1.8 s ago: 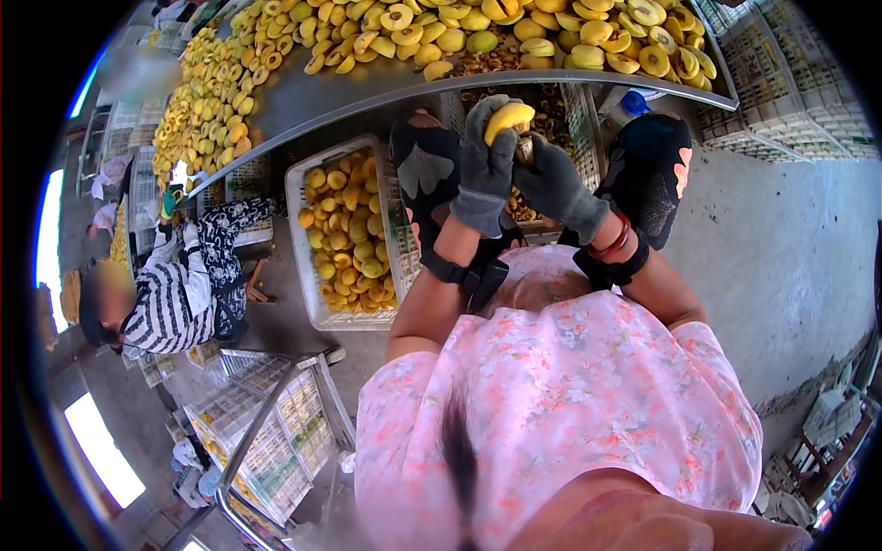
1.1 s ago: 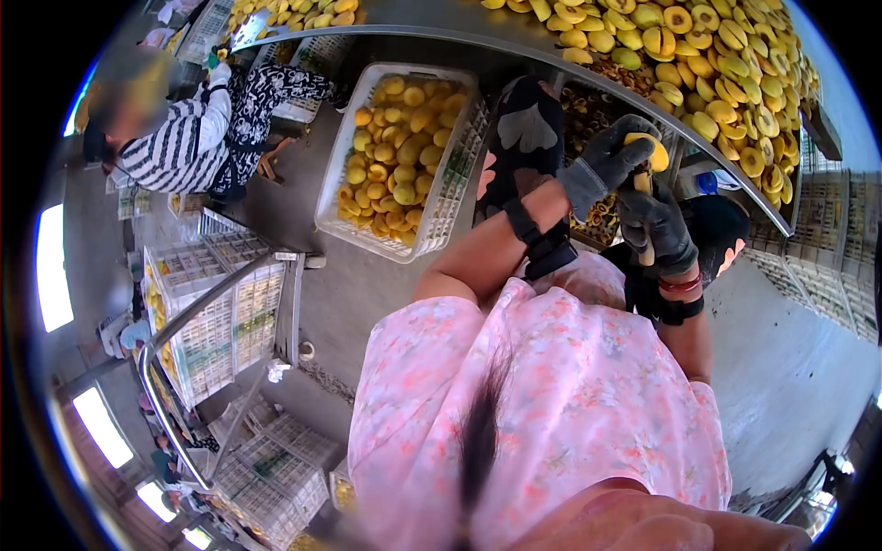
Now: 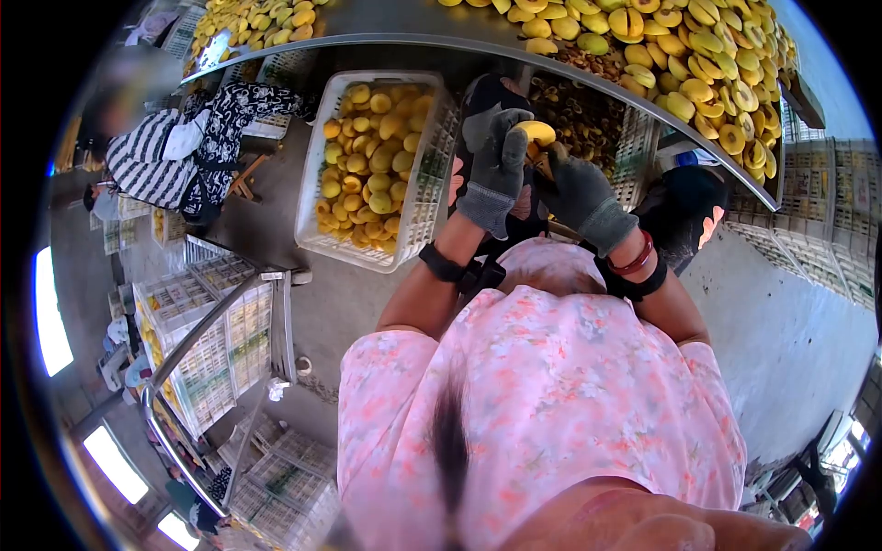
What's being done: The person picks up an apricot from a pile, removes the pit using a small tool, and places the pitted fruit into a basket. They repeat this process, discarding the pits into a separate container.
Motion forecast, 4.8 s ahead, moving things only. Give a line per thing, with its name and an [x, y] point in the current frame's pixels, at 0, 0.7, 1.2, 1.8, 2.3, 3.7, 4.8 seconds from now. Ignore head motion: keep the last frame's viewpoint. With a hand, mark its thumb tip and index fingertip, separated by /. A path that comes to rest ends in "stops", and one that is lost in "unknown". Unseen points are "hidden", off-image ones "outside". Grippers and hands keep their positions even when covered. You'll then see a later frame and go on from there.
small pitting knife: [546, 163] [602, 178] [612, 180] [604, 179] [628, 147] [611, 161] [620, 175]
yellow apricot half: [542, 47] [542, 47] [547, 43] [541, 38] [600, 87] [616, 130] [615, 144]
left hand: [522, 131]/[529, 119] [370, 149]/[354, 149] [553, 47]/[546, 30] [548, 45]/[538, 29] [595, 67]/[612, 67] [614, 131]/[619, 114] [627, 152]/[628, 133]
right hand: [537, 180]/[550, 158] [595, 185]/[606, 168] [609, 191]/[612, 186] [596, 186]/[608, 175] [615, 154]/[629, 141] [597, 183]/[596, 167] [608, 199]/[606, 195]

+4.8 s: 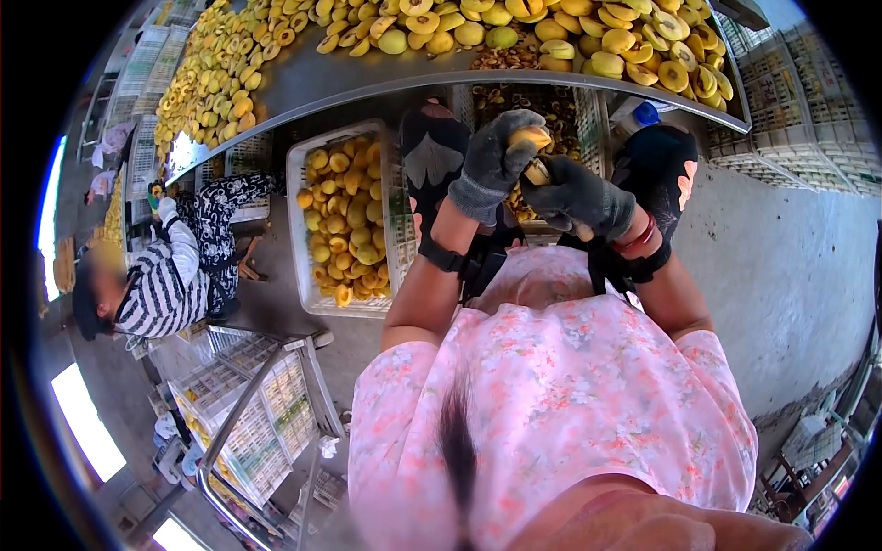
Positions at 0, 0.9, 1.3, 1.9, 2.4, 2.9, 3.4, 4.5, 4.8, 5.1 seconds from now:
small pitting knife: [536, 172] [538, 169] [540, 170] [554, 171] [545, 137] [543, 139] [538, 150] [535, 184] [533, 180] [539, 172]
yellow apricot half: [529, 139] [348, 218] hidden hidden hidden hidden hidden hidden hidden hidden
yellow apricot half: hidden hidden hidden [419, 23] [464, 53] [505, 116] [510, 122] hidden hidden hidden
left hand: [537, 144]/[538, 123] [321, 217]/[338, 207] [338, 225]/[339, 229] [431, 18]/[401, 27] [465, 51]/[449, 42] [505, 107]/[500, 90] [509, 118]/[504, 98] [351, 263]/[351, 271] [362, 252]/[355, 261] [373, 87]/[359, 78]
right hand: [530, 201]/[529, 197] [530, 180]/[541, 166] [533, 181]/[543, 166] [546, 184]/[556, 170] [540, 150]/[552, 137] [533, 154]/[548, 128] [524, 169]/[522, 148] [525, 200]/[529, 200] [525, 190]/[531, 185] [532, 184]/[541, 175]

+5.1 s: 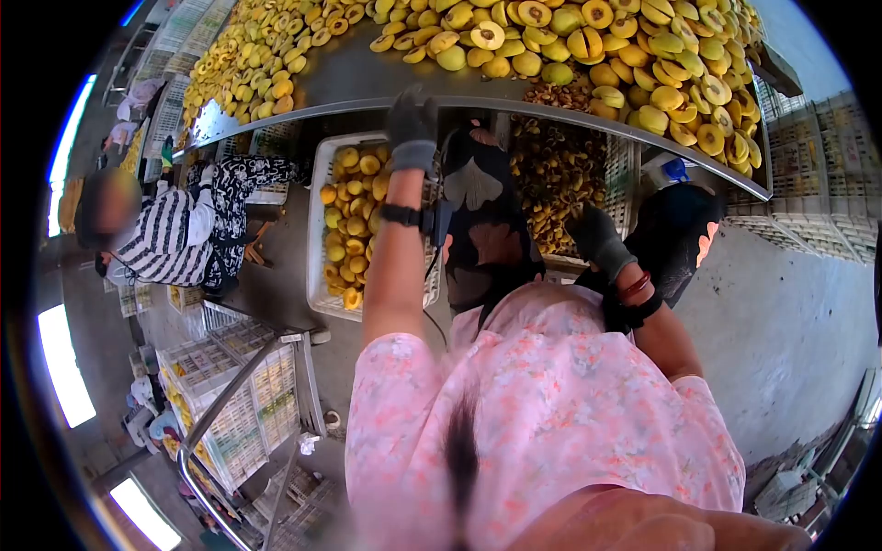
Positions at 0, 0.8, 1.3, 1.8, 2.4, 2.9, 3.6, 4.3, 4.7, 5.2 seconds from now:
small pitting knife: [575, 214] [582, 179] [590, 190] [585, 205] [578, 232] [580, 241] [578, 221] [586, 212] [579, 186] [588, 200]
yellow apricot half: [488, 34] [525, 85] [581, 166] [583, 177] [579, 206] [456, 180] hidden hidden hidden hidden
yellow apricot half: [441, 43] [441, 43] [441, 43] [441, 43] [441, 43] [441, 43] [441, 43] [455, 59] [546, 134] [577, 175]
left hand: [432, 99]/[419, 86] [539, 92]/[520, 71] [564, 163]/[573, 139] [577, 180]/[578, 152] [584, 205]/[589, 190] [437, 170]/[445, 168] [413, 124]/[393, 108] [456, 51]/[449, 45] [524, 108]/[546, 111] [547, 147]/[583, 150]
right hand: [566, 224]/[576, 216] [570, 195]/[580, 192] [572, 202]/[584, 184] [571, 228]/[569, 223] [571, 252]/[566, 243] [569, 258]/[574, 258] [567, 234]/[572, 230] [574, 227]/[579, 217] [571, 198]/[586, 183] [574, 212]/[584, 199]

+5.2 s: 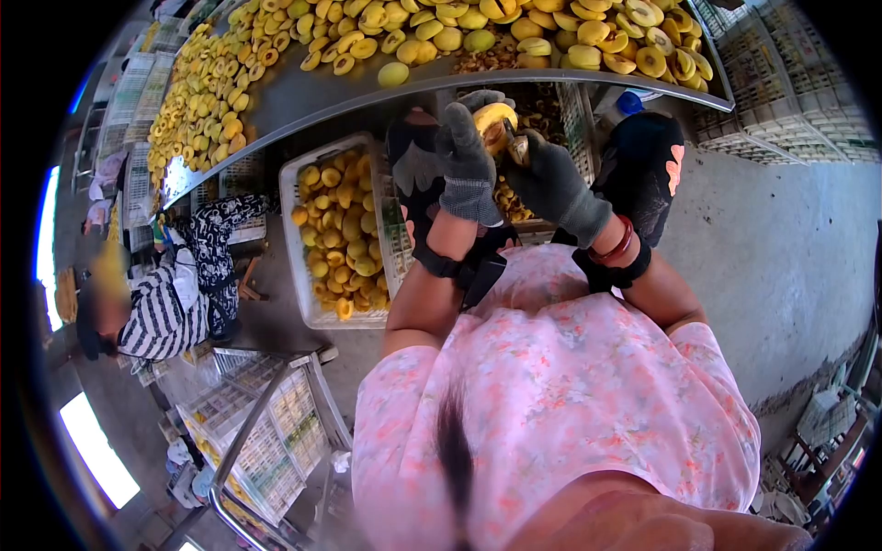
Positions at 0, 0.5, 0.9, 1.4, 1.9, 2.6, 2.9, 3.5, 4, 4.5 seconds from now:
small pitting knife: [517, 147] [517, 161] [518, 175] [516, 181] [529, 181] [541, 178] [534, 173] [524, 149] [520, 146] [520, 155]
yellow apricot half: [495, 125] [505, 134] [514, 146] [512, 151] [365, 185] hidden hidden hidden hidden hidden
greenish-yellow apricot half: [393, 74] [393, 74] [393, 74] [393, 74] [393, 74] [393, 74] [393, 74] [412, 72] [494, 128] [500, 137]
left hand: [449, 106]/[496, 100] [466, 109]/[510, 116] [496, 130]/[517, 129] [479, 121]/[518, 131] [317, 184]/[361, 165] [343, 242]/[337, 245] [384, 85]/[363, 75] [388, 65]/[411, 63] [464, 112]/[486, 102] [476, 115]/[493, 118]
right hand: [504, 163]/[513, 148] [504, 185]/[500, 176] [510, 202]/[502, 195] [517, 211]/[509, 206] [521, 198]/[533, 190] [536, 183]/[542, 178] [533, 179]/[538, 178] [517, 160]/[527, 149] [515, 163]/[531, 137] [511, 176]/[516, 161]

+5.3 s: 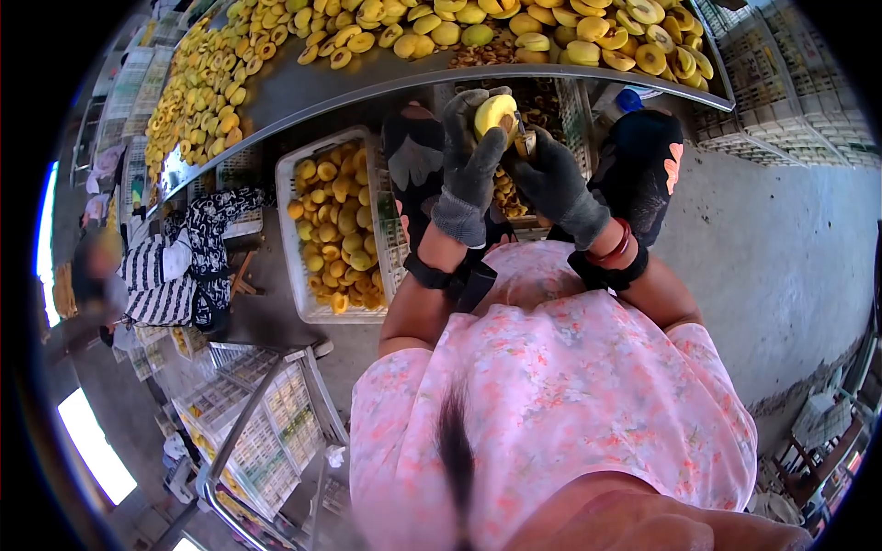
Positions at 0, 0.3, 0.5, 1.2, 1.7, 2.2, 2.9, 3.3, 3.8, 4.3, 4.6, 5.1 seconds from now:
small pitting knife: [524, 142] [528, 143] [526, 145] [517, 162] [514, 175] [512, 168] [537, 125] [534, 122] [540, 131] [545, 133] [550, 136] [540, 136]
greenish-yellow apricot half: [496, 118] [502, 119] [499, 119] [502, 132] [508, 145] [468, 124] [494, 134] [482, 145] hidden hidden hidden hidden
left hand: [501, 131]/[484, 96] [515, 132]/[495, 102] [512, 133]/[494, 103] [503, 121]/[501, 109] [514, 137]/[517, 125] [436, 97]/[472, 101] [510, 133]/[492, 118] [501, 142]/[476, 126] [358, 243]/[353, 246] [373, 280]/[372, 284] [331, 243]/[328, 241] [388, 30]/[371, 31]
right hand: [507, 158]/[508, 147] [507, 154]/[510, 138] [508, 163]/[504, 156] [510, 189]/[505, 189] [508, 198]/[509, 196] [499, 185]/[500, 173] [510, 136]/[516, 121] [511, 132]/[511, 123] [522, 138]/[524, 136] [526, 141]/[529, 140] [535, 139]/[543, 134] [531, 144]/[539, 133]

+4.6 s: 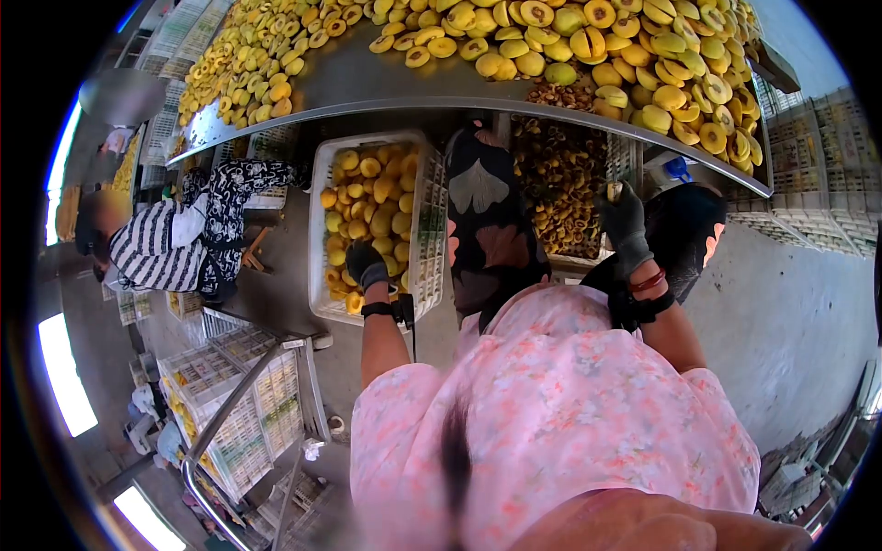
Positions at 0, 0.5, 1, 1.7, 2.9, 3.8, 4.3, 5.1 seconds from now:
small pitting knife: [613, 193] [605, 191] [599, 174] [595, 196] [588, 224] [592, 226] [593, 214] [605, 214]
yellow apricot half: hidden [473, 46] [493, 54] [578, 166] [583, 189] [491, 174] hidden hidden
left hand: [364, 243]/[361, 240] [477, 44]/[457, 39] [498, 52]/[482, 47] [582, 159]/[576, 140] [589, 193]/[589, 171] [472, 161]/[477, 157] [390, 277]/[365, 281] [517, 76]/[494, 54]
right hand: [599, 193]/[607, 190] [596, 197]/[604, 188] [587, 183]/[597, 167] [581, 205]/[587, 188] [578, 247]/[576, 249] [573, 237]/[574, 237] [582, 222]/[590, 209] [595, 220]/[604, 211]

